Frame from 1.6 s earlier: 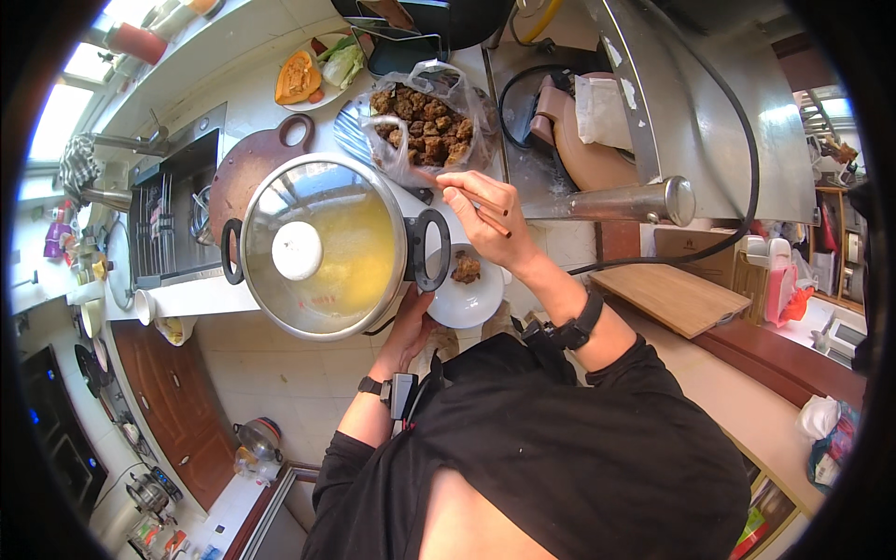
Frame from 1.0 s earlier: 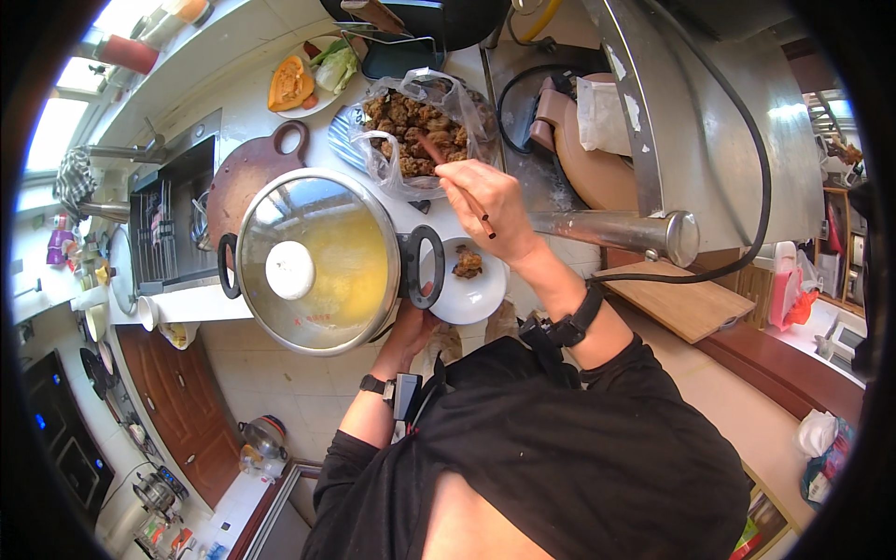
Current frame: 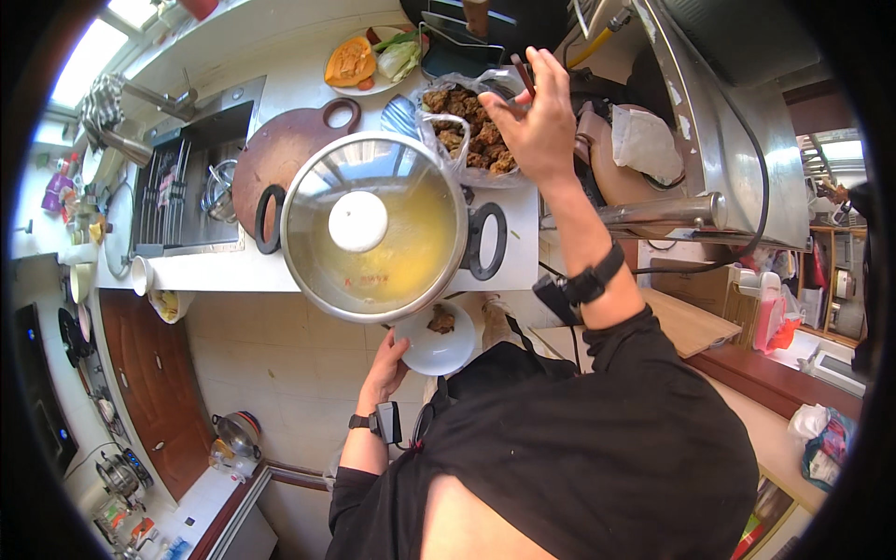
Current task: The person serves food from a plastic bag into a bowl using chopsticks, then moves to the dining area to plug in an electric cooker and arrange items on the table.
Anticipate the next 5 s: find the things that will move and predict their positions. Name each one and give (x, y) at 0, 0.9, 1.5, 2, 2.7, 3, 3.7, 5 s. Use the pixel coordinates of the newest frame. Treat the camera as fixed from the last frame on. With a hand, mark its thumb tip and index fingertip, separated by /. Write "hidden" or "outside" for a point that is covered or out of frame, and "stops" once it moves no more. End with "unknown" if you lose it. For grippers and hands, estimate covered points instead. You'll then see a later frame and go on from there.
pair of red-brown wooden chopsticks: (525, 76) (570, 41) (656, 58) (189, 169) (254, 95) (292, 96) (285, 127) (249, 168)
small white bowl: (435, 336) (385, 365) (322, 337) (242, 365) (212, 301) (226, 244) (244, 214) (249, 211)
clear plastic bag of fried meat: (473, 129) (489, 91) (519, 51) (196, 224) (233, 130) (266, 120) (275, 111) (240, 108)
left hand: (407, 338)/(412, 320) (356, 390)/(366, 367) (290, 373)/(303, 344) (214, 395)/(227, 370) (174, 314)/(194, 294) (181, 245)/(208, 232) (204, 195)/(234, 194) (228, 177)/(228, 171)
right hand: (490, 100)/(532, 60) (541, 12)/(536, 16) unknown

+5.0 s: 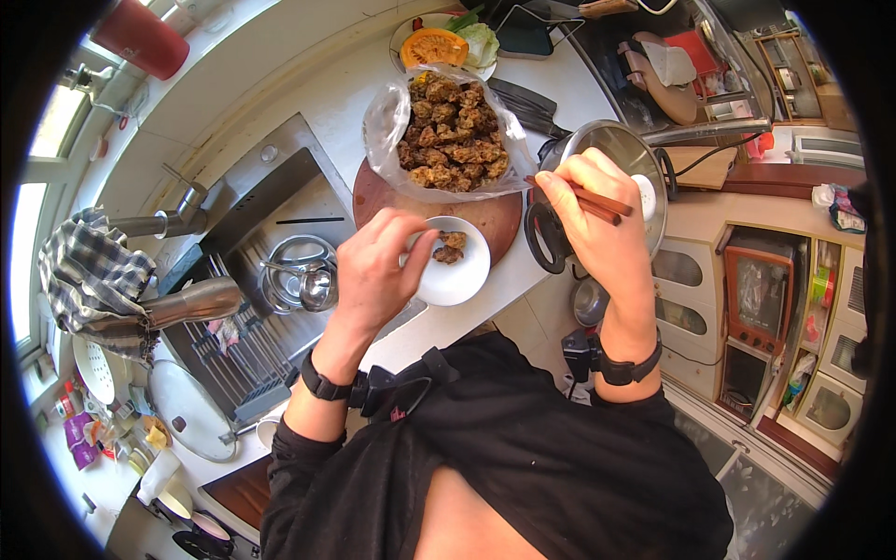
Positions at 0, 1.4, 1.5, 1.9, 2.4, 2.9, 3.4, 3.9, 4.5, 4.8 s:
pair of red-brown wooden chopsticks: (581, 197) (479, 164) (482, 163) (534, 189) (529, 244) (469, 142) (479, 118) (493, 121) (545, 239) (554, 189)
clear plastic bag of fried meat: (448, 136) (423, 135) (426, 134) (430, 138) (437, 136) (435, 136) (431, 137) (435, 138) stops
piece of fried meat: hidden hidden hidden (437, 162) (427, 265) stops
piece of fried meat: hidden hidden hidden hidden hidden hidden hidden (422, 114) (459, 251) (428, 245)
left hand: (426, 236)/(424, 228) (340, 148)/(340, 150) (341, 153)/(341, 155) (361, 161)/(339, 146) (393, 133)/(340, 129) (378, 133)/(380, 116) (374, 118)/(391, 112) (370, 107)/(391, 108) (385, 111)/(380, 113) (384, 137)/(385, 120)
right hand: (546, 180)/(557, 188) (466, 150)/(458, 147) (479, 145)/(466, 146) (562, 185)/(541, 173) (536, 236)/(520, 234) (456, 129)/(452, 122) (468, 109)/(461, 104) (484, 105)/(473, 106) (528, 234)/(516, 233) (542, 173)/(524, 161)

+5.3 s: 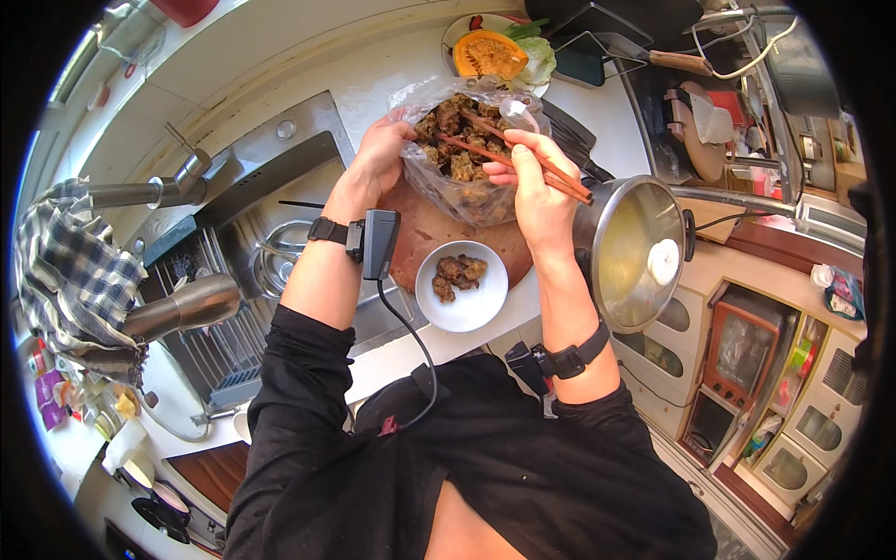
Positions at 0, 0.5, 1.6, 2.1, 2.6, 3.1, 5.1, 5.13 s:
pair of red-brown wooden chopsticks: (518, 160) (530, 151) (548, 190) (585, 211) (579, 239) (507, 157) (644, 115) (645, 110)
clear plastic bag of fried meat: (466, 148) (467, 150) (475, 145) (469, 145) (474, 157) (463, 151) (495, 146) (497, 146)
piece of fried meat: hidden hidden hidden (487, 153) (475, 301) stops
left hand: (414, 133)/(427, 111) (410, 126)/(412, 108) (419, 100)/(406, 65) (398, 113)/(384, 84) (411, 108)/(406, 85) (403, 121)/(386, 83) (445, 145)/(437, 110) (446, 142)/(436, 107)
right hand: (520, 144)/(507, 135) (540, 137)/(525, 132) (554, 181)/(541, 164) (606, 204)/(586, 192) (603, 234)/(581, 218) (488, 145)/(483, 142) (700, 162)/(679, 149) (701, 160)/(682, 145)

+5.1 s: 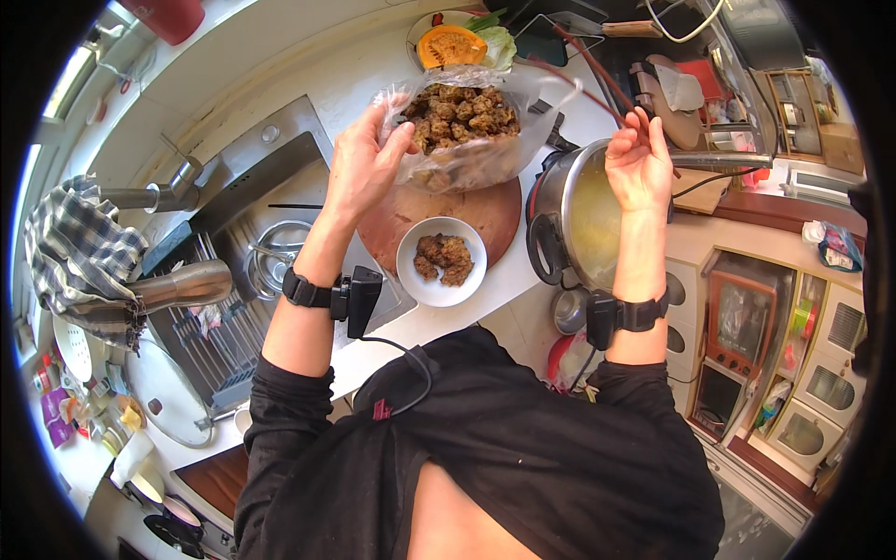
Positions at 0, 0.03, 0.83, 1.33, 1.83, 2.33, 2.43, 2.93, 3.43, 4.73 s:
pair of red-brown wooden chopsticks: (599, 81) (600, 77) (569, 194) (501, 157) (546, 168) (519, 171) (526, 173) (541, 265) (517, 162) (471, 144)
clear plastic bag of fried meat: (459, 126) (460, 125) (455, 128) (446, 130) (447, 126) (443, 133) (444, 132) (442, 136) (434, 128) (421, 130)
piece of fried meat: hidden hidden hidden hidden hidden (476, 162) (478, 163) (447, 272) hidden hidden
left hand: (410, 127)/(402, 99) (411, 125)/(401, 96) (405, 160)/(398, 95) (393, 167)/(377, 103) (387, 171)/(377, 114) (403, 182)/(390, 118) (403, 182)/(390, 117) (401, 175)/(382, 113) (378, 148)/(358, 90) (346, 183)/(321, 114)
right hand: (661, 118)/(637, 108) (662, 117)/(641, 104) (570, 180)/(556, 175) (505, 135)/(495, 142) (544, 142)/(531, 149) (505, 153)/(501, 157) (517, 152)/(510, 157) (542, 247)/(529, 252) (504, 145)/(504, 132) (467, 128)/(454, 127)

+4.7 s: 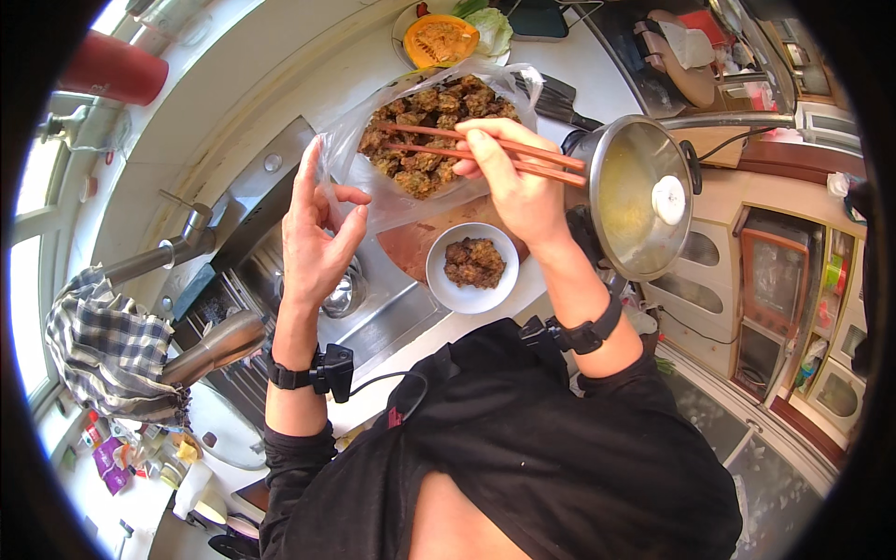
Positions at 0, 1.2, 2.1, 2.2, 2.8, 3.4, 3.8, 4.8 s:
pair of red-brown wooden chopsticks: (483, 150) (595, 246) (549, 137) (534, 140) (544, 136) (546, 129) (585, 188) (580, 286)
clear plastic bag of fried meat: (427, 140) (432, 132) (452, 135) (449, 135) (449, 134) (443, 134) (449, 133) (446, 122)
piece of fried meat: hidden hidden hidden hidden hidden (499, 115) (481, 144) (484, 270)
left hand: (358, 209)/(317, 143) (371, 198)/(322, 138) (407, 187)/(365, 107) (408, 186)/(362, 108) (405, 190)/(363, 112) (396, 190)/(351, 113) (392, 197)/(346, 126) (331, 289)/(286, 260)
right hand: (476, 134)/(462, 134) (601, 232)/(582, 218) (528, 122)/(526, 119) (515, 123)/(513, 119) (532, 120)/(529, 119) (536, 115)/(530, 116) (610, 181)/(588, 168) (586, 277)/(570, 267)

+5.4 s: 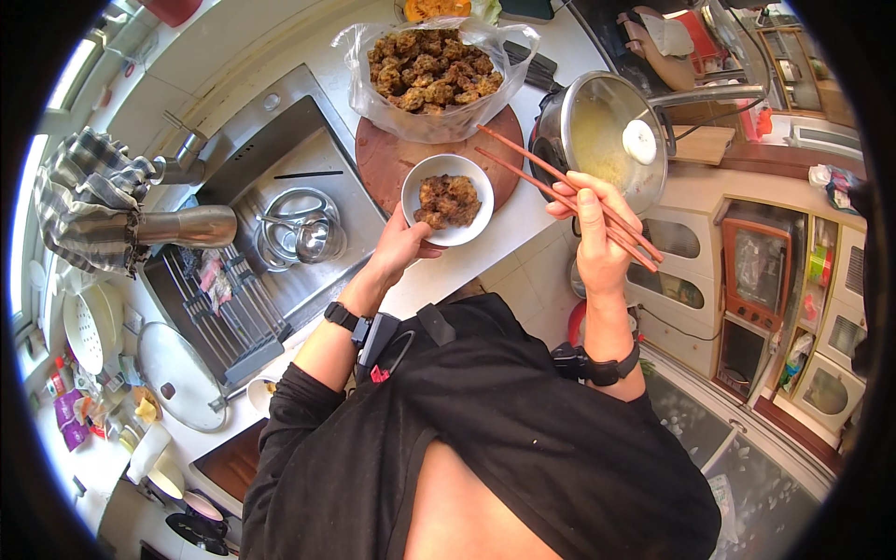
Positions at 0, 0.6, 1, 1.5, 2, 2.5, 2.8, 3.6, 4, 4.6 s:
pair of red-brown wooden chopsticks: (571, 197) (561, 211) (474, 175) (319, 400) (336, 559) outside outside outside outside outside
small white bowl: (448, 200) (420, 210) (345, 261) (312, 497) outside outside outside outside outside outside
left hand: (429, 230)/(425, 202) (405, 238)/(405, 206) (350, 285)/(345, 252) (339, 460)/(329, 447) outside/(391, 559) outside outside outside outside outside
right hand: (586, 189)/(573, 174) (584, 205)/(569, 193) (472, 192)/(468, 174) (327, 407)/(314, 394) outside/(334, 558) outside outside outside outside outside

